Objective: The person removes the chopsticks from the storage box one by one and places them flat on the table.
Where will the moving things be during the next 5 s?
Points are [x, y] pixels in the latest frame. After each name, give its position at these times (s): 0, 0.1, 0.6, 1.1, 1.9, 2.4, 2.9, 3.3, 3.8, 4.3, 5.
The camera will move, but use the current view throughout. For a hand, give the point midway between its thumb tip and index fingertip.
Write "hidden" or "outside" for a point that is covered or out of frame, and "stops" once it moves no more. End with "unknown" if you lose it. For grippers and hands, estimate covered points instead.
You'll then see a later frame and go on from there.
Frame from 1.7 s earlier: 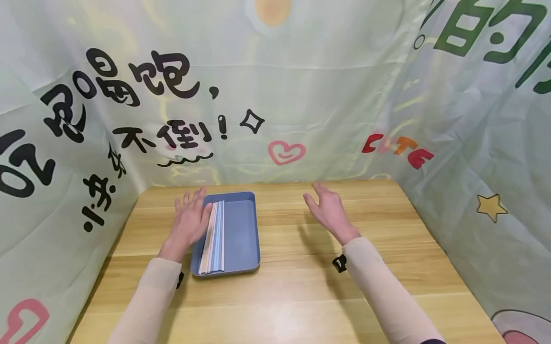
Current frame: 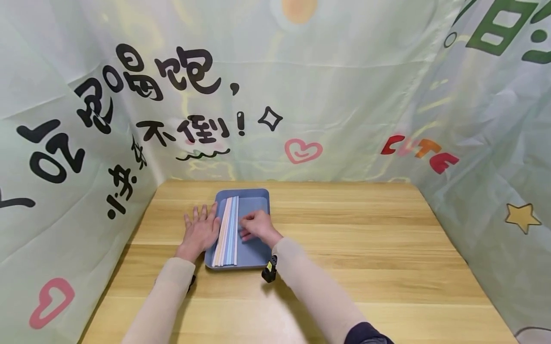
pale pink chopstick: [237, 230] [237, 230] [236, 230] [237, 230] [241, 230] [242, 230] [242, 226] [248, 222] [263, 216] [278, 217] [287, 225]
right hand: [243, 223] [241, 224] [240, 226] [239, 228] [243, 229] [243, 228] [245, 225] [250, 220] [265, 214] [281, 216] [291, 222]

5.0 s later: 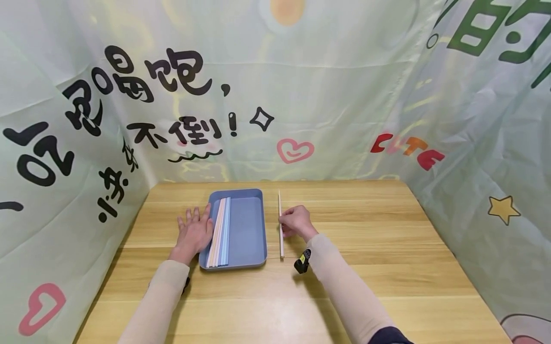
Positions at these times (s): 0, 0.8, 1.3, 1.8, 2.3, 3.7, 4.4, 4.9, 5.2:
right hand: [284, 221] [284, 224] [284, 226] [277, 217] [262, 215] [231, 233] stops

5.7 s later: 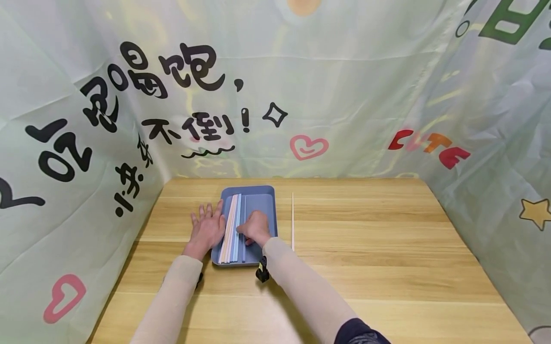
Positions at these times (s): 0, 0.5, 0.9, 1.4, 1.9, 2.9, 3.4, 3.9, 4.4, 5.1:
lavender chopstick: [244, 227] [246, 225] [255, 219] [272, 213] [288, 214] [305, 223] stops
right hand: [245, 232] [248, 225] [257, 217] [275, 211] [291, 212] [310, 223] [309, 224] [308, 225] [308, 225] [293, 211]

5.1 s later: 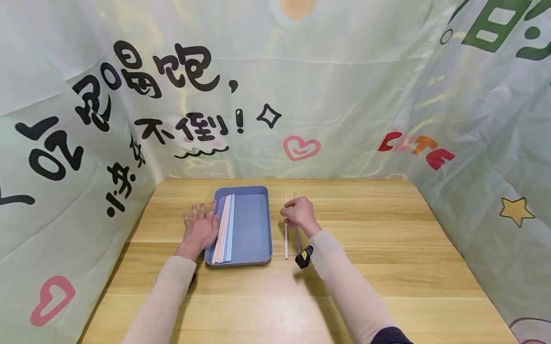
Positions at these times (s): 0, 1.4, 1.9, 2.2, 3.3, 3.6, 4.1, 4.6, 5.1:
light blue chopstick: [232, 227] [232, 227] [232, 227] [232, 227] [233, 228] [234, 227] [236, 227] [240, 226] [243, 223]
right hand: [287, 211] [240, 222] [234, 228] [234, 229] [236, 228] [238, 228] [240, 228] [240, 228] [247, 224]

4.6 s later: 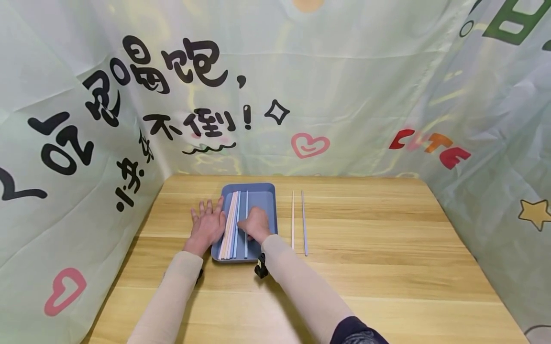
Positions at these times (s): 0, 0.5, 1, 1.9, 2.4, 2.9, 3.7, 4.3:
light blue chopstick: [246, 224] [250, 221] [257, 215] [292, 211] [309, 216] [314, 220] stops
right hand: [247, 226] [254, 222] [260, 215] [295, 211] [312, 216] [317, 220] [316, 221] [315, 216]

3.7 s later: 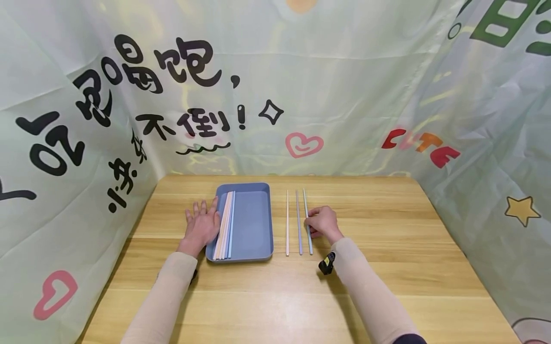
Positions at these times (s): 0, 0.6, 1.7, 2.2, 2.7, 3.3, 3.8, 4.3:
right hand: [311, 220] [309, 215] [261, 207] [246, 219] [240, 224] stops

